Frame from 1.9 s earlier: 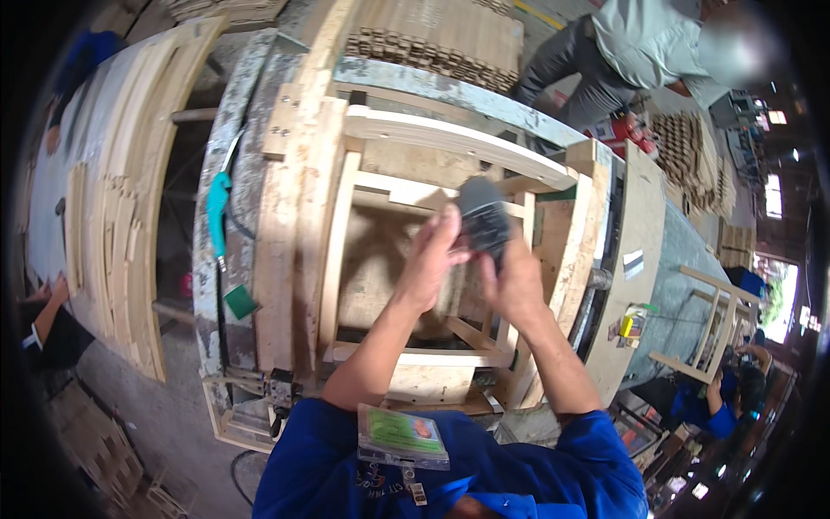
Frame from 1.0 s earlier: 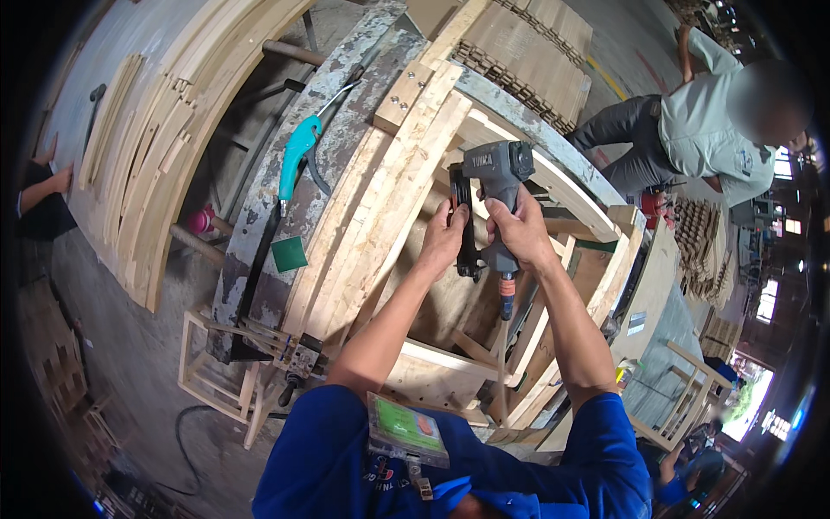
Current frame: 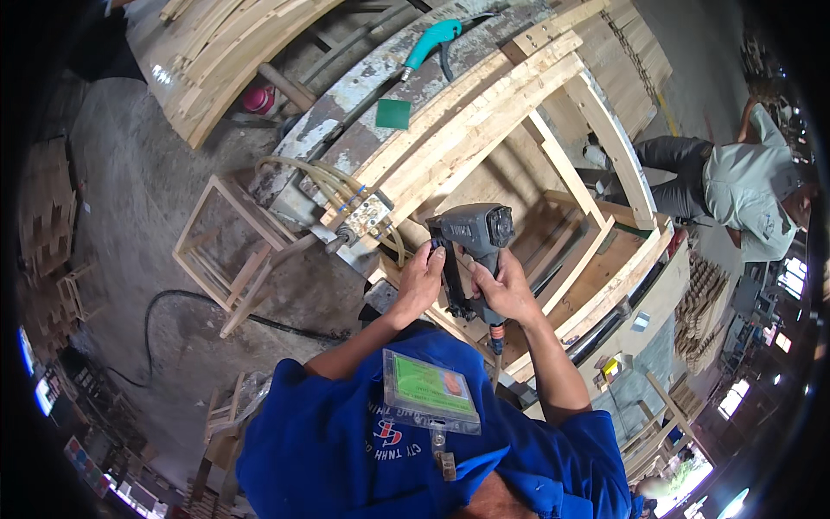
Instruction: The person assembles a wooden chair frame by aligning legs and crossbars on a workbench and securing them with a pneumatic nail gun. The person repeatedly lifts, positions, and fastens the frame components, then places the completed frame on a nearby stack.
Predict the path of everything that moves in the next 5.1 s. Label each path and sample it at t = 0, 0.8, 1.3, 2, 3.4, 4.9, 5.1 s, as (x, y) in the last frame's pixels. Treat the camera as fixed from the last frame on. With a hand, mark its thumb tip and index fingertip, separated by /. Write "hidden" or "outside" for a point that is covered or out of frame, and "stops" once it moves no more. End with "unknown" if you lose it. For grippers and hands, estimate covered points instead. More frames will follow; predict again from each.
grey pneumatic nail gun: (473, 253) (542, 337) (579, 396) (571, 404) stops
wooden chair frame: (525, 214) (525, 214) (525, 214) (536, 200) (676, 452) (628, 443) (628, 443)
left hand: (441, 251)/(441, 247) (347, 216)/(341, 196) (443, 234)/(441, 221) (458, 199)/(450, 198) (662, 449)/(675, 437) (301, 343)/(308, 338) (251, 310)/(265, 306)
right hand: (471, 266)/(472, 255) (531, 346)/(547, 328) (569, 398)/(589, 403) (543, 269)/(548, 268) (617, 489)/(614, 490) (554, 389)/(556, 385) (486, 400)/(488, 398)

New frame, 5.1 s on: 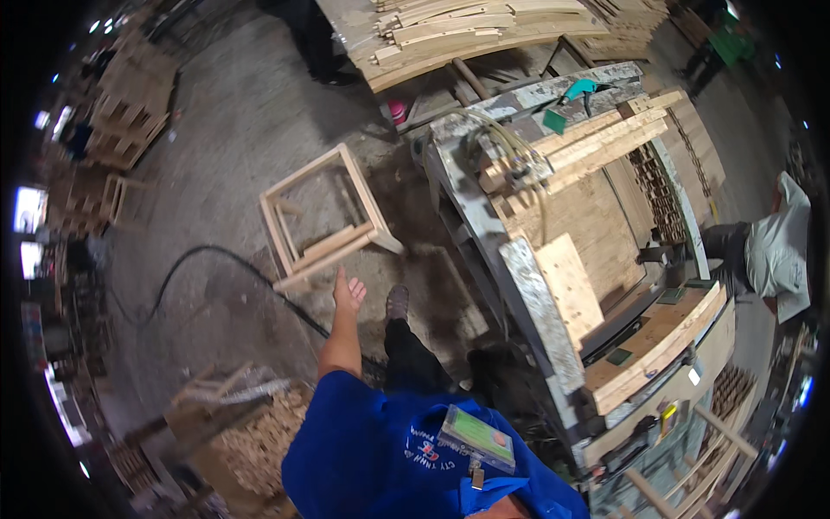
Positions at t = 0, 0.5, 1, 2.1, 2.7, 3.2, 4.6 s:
wooden chair frame: (324, 218) (298, 202) (185, 219) (721, 440) (715, 277) (654, 237) (594, 246)
left hand: (337, 260)/(345, 271) (276, 217)/(276, 217) (113, 256)/(116, 218) unknown
right hand: (544, 433)/(544, 435) (499, 425)/(499, 428) (317, 242)/(332, 235) unknown

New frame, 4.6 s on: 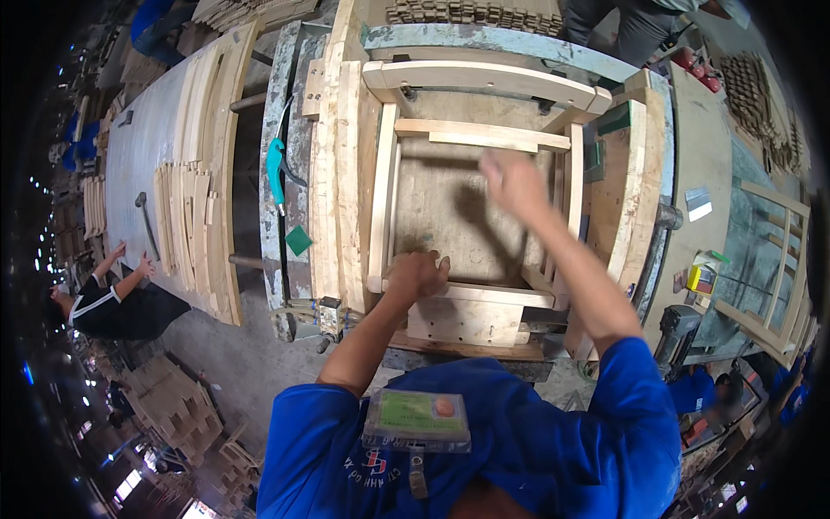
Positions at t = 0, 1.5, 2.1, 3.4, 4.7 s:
dark mallet: (667, 223) (667, 223) (667, 223) (456, 7) hidden
left hand: (443, 261)/(432, 263) (312, 334)/(293, 313) (306, 322)/(286, 305) (449, 257)/(438, 257) (447, 261)/(436, 261)
right hand: (486, 167)/(490, 165) (475, 118)/(490, 141) (472, 122)/(479, 124) (472, 43)/(476, 71) unknown

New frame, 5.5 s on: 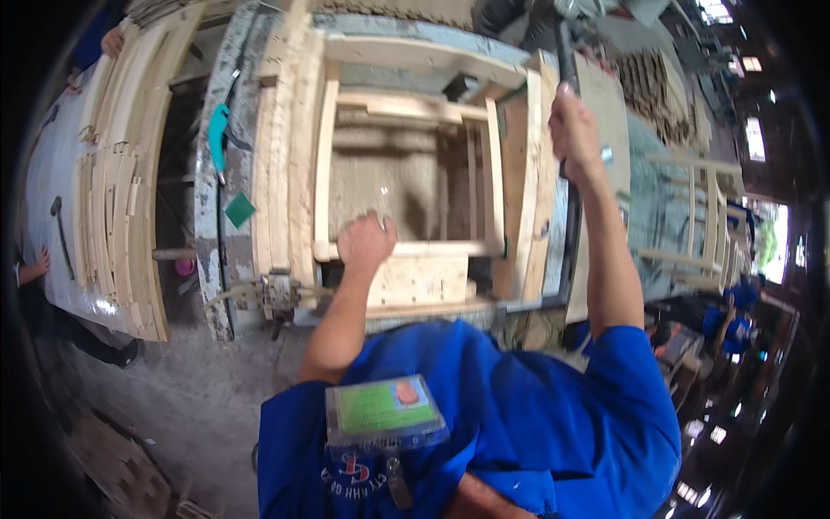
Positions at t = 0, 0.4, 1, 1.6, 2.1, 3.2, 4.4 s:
grey pneumatic nail gun: (606, 271) (606, 271) (604, 273) (529, 283) (532, 281) (517, 133) (483, 99)
dark mallet: (565, 26) (570, 183) stops
left hand: (387, 220)/(373, 222) (389, 216)/(375, 218) (438, 239)/(436, 232) (519, 283)/(497, 291) (516, 282)/(497, 287) (502, 140)/(504, 141) (438, 86)/(441, 89)
right hand: (558, 92)/(552, 118) (565, 228)/(572, 226) (594, 280)/(613, 266) (524, 279)/(521, 290) (521, 277)/(522, 285) (515, 120)/(512, 130) (467, 115)/(481, 94)

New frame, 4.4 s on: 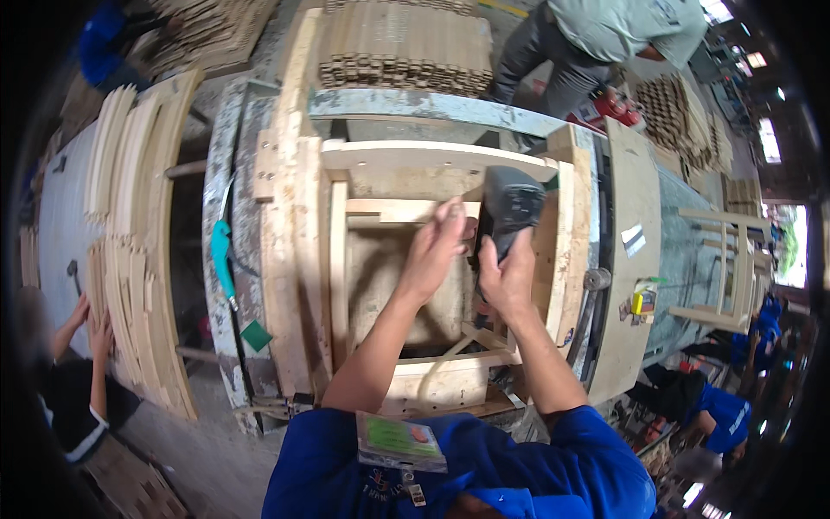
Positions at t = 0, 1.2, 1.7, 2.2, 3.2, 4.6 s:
grey pneumatic nail gun: (506, 218) (386, 209) (403, 242) (392, 371) (627, 366) (628, 365)
left hand: (454, 212)/(458, 200) (385, 230)/(392, 228) (400, 261)/(400, 251) (390, 366)/(390, 365) (289, 395)/(277, 385) (368, 371)/(364, 364)
right hand: (487, 241)/(504, 213) (386, 218)/(386, 210) (403, 254)/(401, 238) (394, 389)/(387, 372) (613, 381)/(636, 366) (546, 329)/(555, 311)

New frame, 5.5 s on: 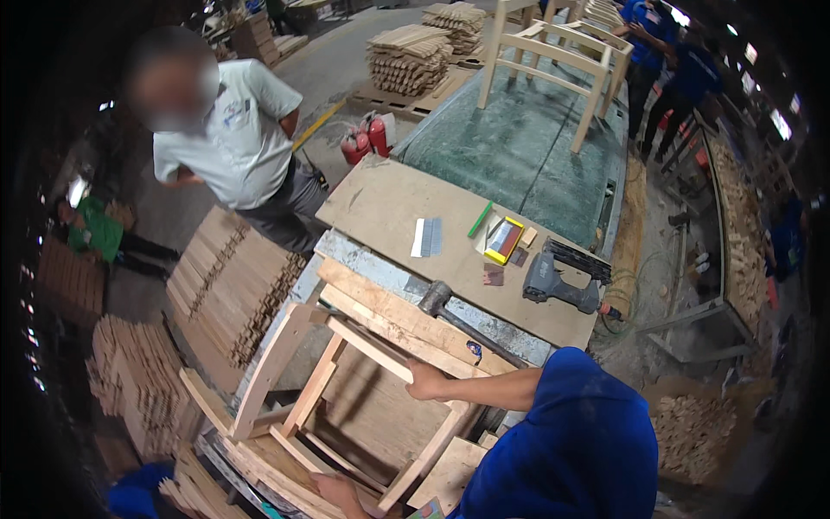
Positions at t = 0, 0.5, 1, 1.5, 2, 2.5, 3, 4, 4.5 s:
wooden chair frame: (357, 409) (311, 423) (231, 464) (530, 171) (610, 104) (569, 94) (580, 91) (570, 123) (570, 123)
left hand: (333, 475)/(308, 473) outside outside (437, 480)/(435, 466) (581, 151)/(576, 155) (541, 97)/(537, 104) (517, 107)/(513, 123) (492, 500)/(484, 499) (508, 505)/(512, 506)
right hand: (406, 385)/(406, 365) (408, 415)/(397, 375) unknown

